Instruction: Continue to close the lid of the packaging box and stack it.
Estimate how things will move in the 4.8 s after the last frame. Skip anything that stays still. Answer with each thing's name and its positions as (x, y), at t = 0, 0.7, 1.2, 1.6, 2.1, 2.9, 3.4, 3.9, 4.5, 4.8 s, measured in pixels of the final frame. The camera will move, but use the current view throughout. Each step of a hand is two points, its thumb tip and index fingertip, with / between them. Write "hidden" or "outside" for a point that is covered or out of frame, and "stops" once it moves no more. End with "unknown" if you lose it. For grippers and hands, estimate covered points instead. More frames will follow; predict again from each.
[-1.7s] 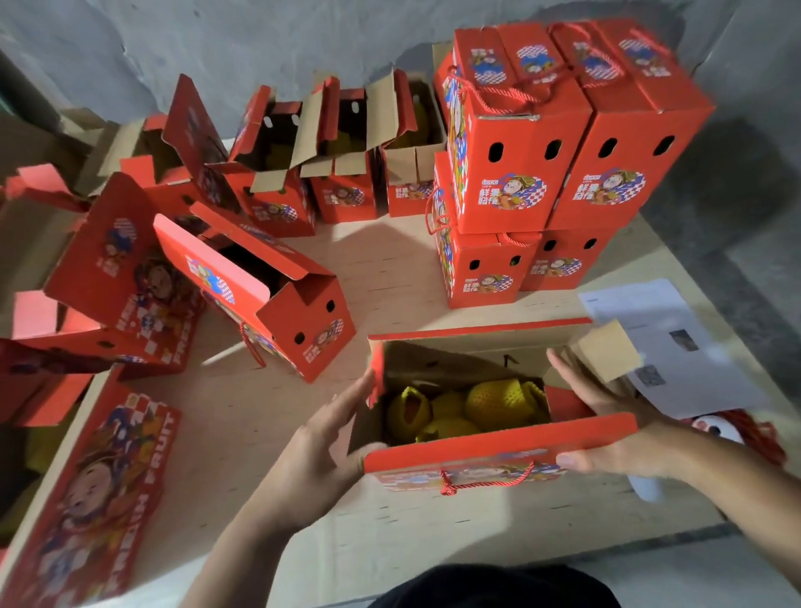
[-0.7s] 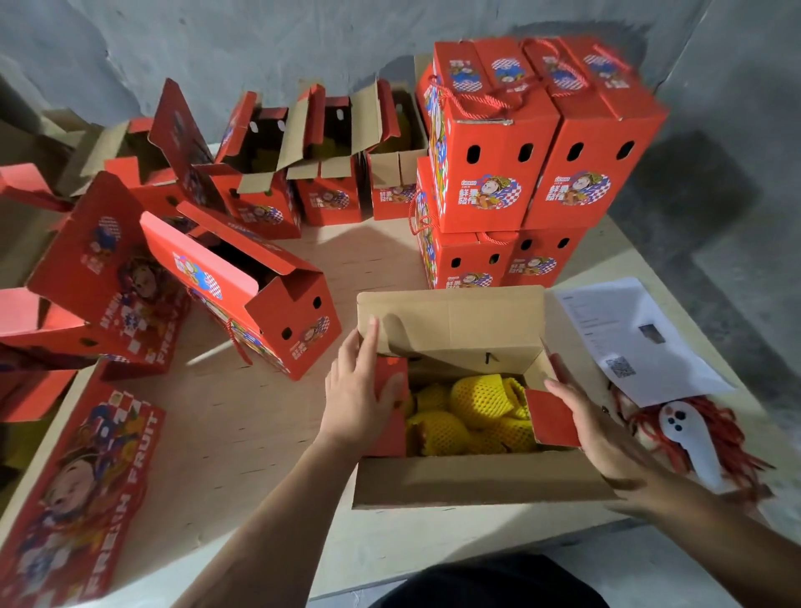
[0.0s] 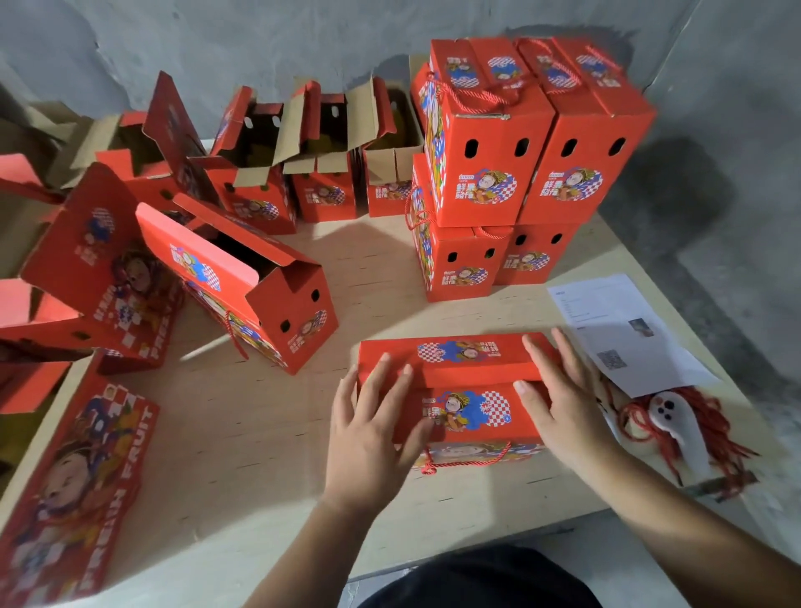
red fruit gift box with rope handles: (461, 399) (462, 397) (457, 401) (456, 400) (456, 396) (451, 382) (449, 383) (457, 368) (500, 365) (476, 341)
left hand: (424, 415)/(404, 367) (438, 368)/(412, 327) (430, 360)/(405, 320) (423, 369)/(402, 335) (451, 415)/(438, 366) (406, 393)/(389, 407) (407, 387)/(422, 393) (526, 325)/(526, 344) (472, 370)/(451, 355) (487, 365)/(414, 328)
right hand: (518, 382)/(530, 338) (504, 370)/(490, 326) (490, 386)/(505, 322) (491, 386)/(499, 336) (490, 419)/(501, 357) (445, 457)/(495, 392) (522, 368)/(518, 385) (495, 368)/(486, 356) (502, 254)/(494, 293) (514, 196)/(493, 232)

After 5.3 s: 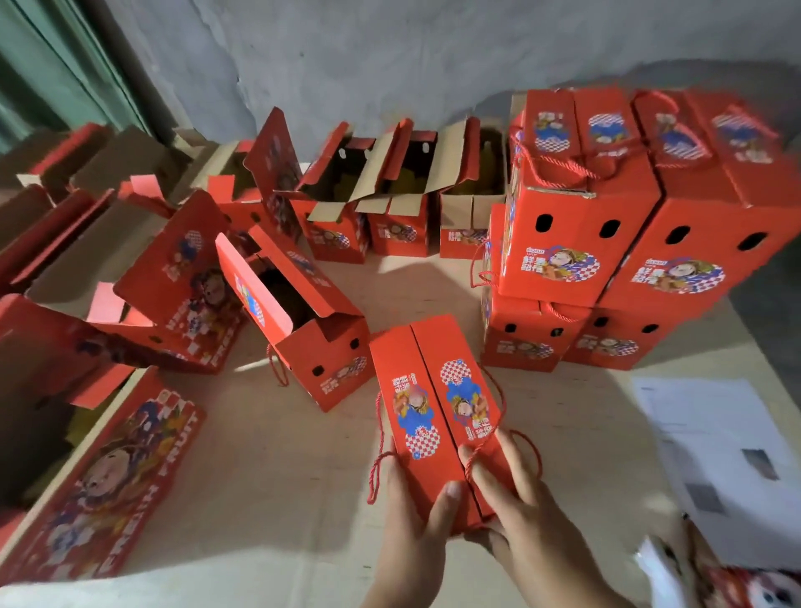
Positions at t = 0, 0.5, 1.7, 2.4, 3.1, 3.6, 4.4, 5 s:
red fruit gift box with rope handles: (438, 416) (444, 287) (452, 283) stops
red fruit gift box with rope handles: (300, 321) (300, 321) (302, 315) (393, 423) (431, 465) (443, 490) (436, 463) (438, 460)
left hand: (456, 482)/(411, 432) (412, 323)/(409, 308) (292, 391)/(297, 382) (264, 412)/(301, 406) (356, 459)/(351, 430) (351, 462)/(356, 411) (320, 422)/(343, 401) (409, 524)/(383, 439)
right hand: (462, 542)/(457, 453) (437, 358)/(448, 310) (343, 378)/(321, 369) (501, 412)/(469, 409) (482, 463)/(489, 402) (536, 489)/(549, 451) (434, 538)/(497, 458) (426, 539)/(493, 428)

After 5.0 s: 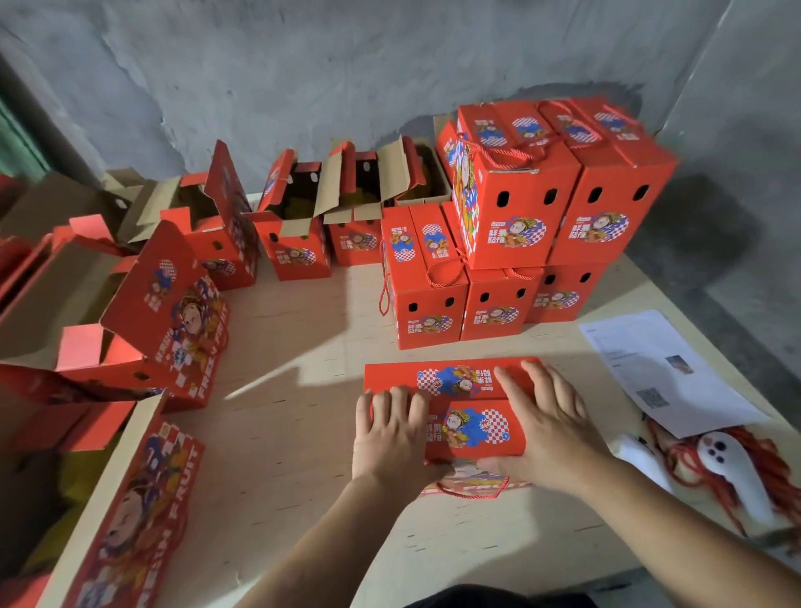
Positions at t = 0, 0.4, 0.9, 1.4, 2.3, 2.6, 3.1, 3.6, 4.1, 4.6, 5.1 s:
red fruit gift box with rope handles: (453, 420) (455, 423) (452, 422) (451, 420) (455, 420) (434, 396) (441, 407) (453, 412) (462, 422) (445, 277) (427, 208)
left hand: (454, 465)/(412, 403) (456, 478)/(414, 417) (457, 467)/(430, 380) (465, 463)/(435, 381) (448, 460)/(436, 388) (395, 410)/(331, 374) (408, 400)/(440, 426) (404, 314)/(405, 306) (433, 330)/(437, 309) (455, 315)/(395, 227) (435, 202)/(401, 159)
right hand: (478, 462)/(502, 366) (475, 475)/(501, 382) (473, 469)/(486, 370) (493, 410)/(504, 358) (467, 434)/(483, 363) (446, 449)/(488, 387) (470, 392)/(503, 402) (485, 382)/(478, 370) (438, 317)/(438, 342) (375, 17)/(386, 64) (397, 89)/(406, 104)

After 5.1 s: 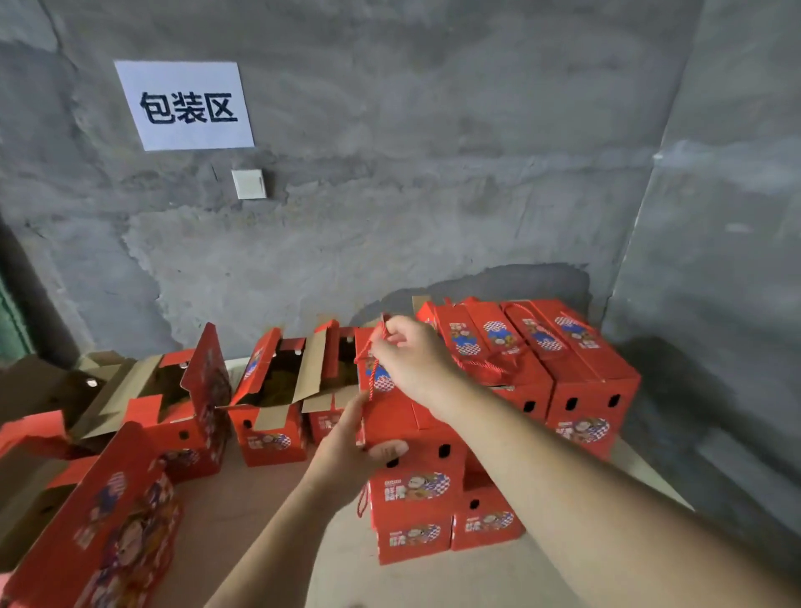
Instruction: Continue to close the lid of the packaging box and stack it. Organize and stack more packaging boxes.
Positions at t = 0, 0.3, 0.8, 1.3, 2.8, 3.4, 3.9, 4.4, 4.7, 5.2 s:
red fruit gift box with rope handles: (408, 426) (405, 403) (403, 412) stops
red fruit gift box with rope handles: hidden hidden hidden hidden (621, 304) (523, 329) (532, 342) (565, 358) (629, 363) hidden
left hand: (416, 445)/(381, 387) (396, 436)/(386, 406) (530, 485)/(547, 467) outside (597, 330)/(577, 299) (567, 324)/(558, 290) (565, 322)/(558, 293) (569, 318)/(556, 298) (644, 372)/(619, 349) unknown
right hand: (377, 340)/(386, 352) (409, 434)/(418, 382) (530, 497)/(527, 445) (790, 550)/(789, 496) (622, 313)/(602, 296) (526, 360)/(515, 346) (557, 349)/(552, 355) (597, 385)/(594, 387) (645, 394)/(643, 395) unknown

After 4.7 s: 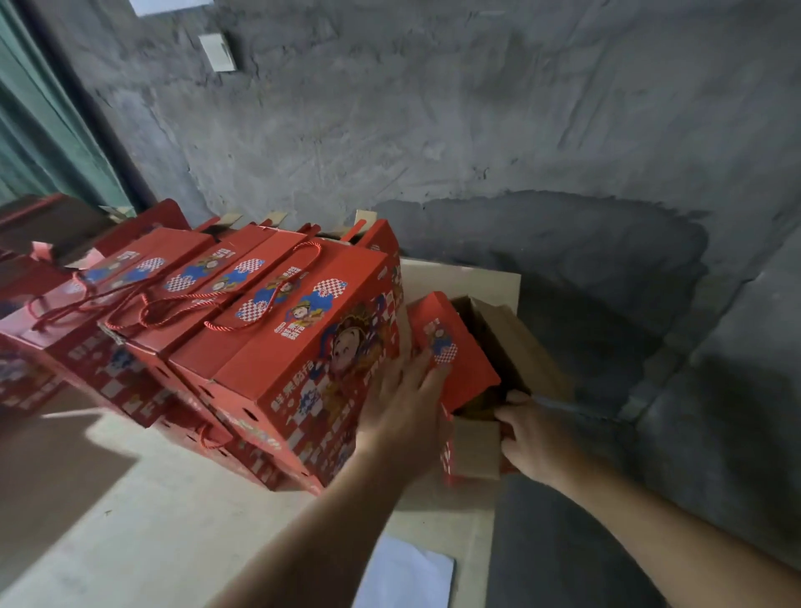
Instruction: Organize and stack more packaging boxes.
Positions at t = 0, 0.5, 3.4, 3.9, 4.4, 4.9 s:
red fruit gift box with rope handles: (478, 382) hidden outside outside outside outside

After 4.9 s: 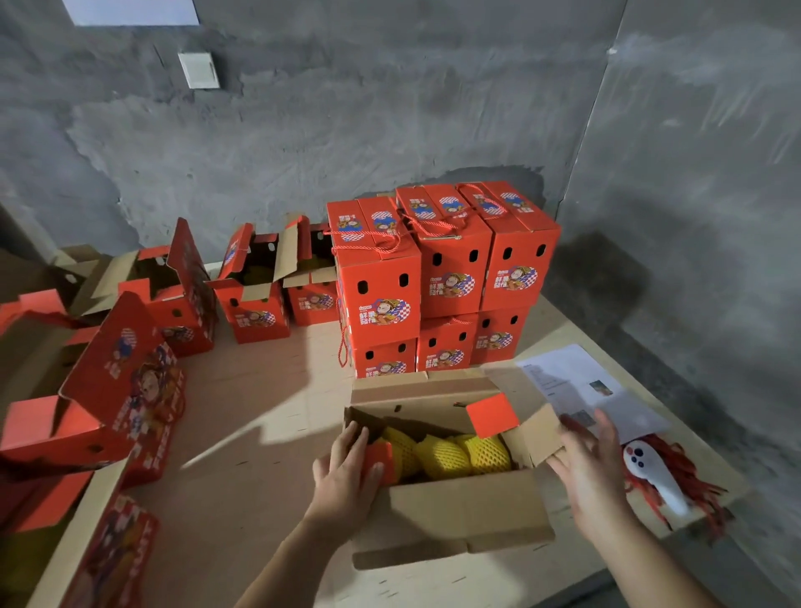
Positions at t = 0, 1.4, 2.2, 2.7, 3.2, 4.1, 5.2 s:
red fruit gift box with rope handles: (444, 466) (427, 436) (435, 437) (436, 439) (434, 431) (430, 438) (429, 456)
left hand: (378, 461)/(364, 424) (323, 431)/(353, 424) (398, 447)/(361, 427) (400, 432)/(387, 400) (387, 412)/(375, 390) (421, 481)/(382, 422) (378, 417)/(372, 404)
right hand: (560, 429)/(589, 405) (489, 409)/(493, 389) (455, 385)/(454, 386) (450, 415)/(441, 370) (460, 417)/(456, 377) (447, 468)/(450, 404) (442, 426)/(437, 423)

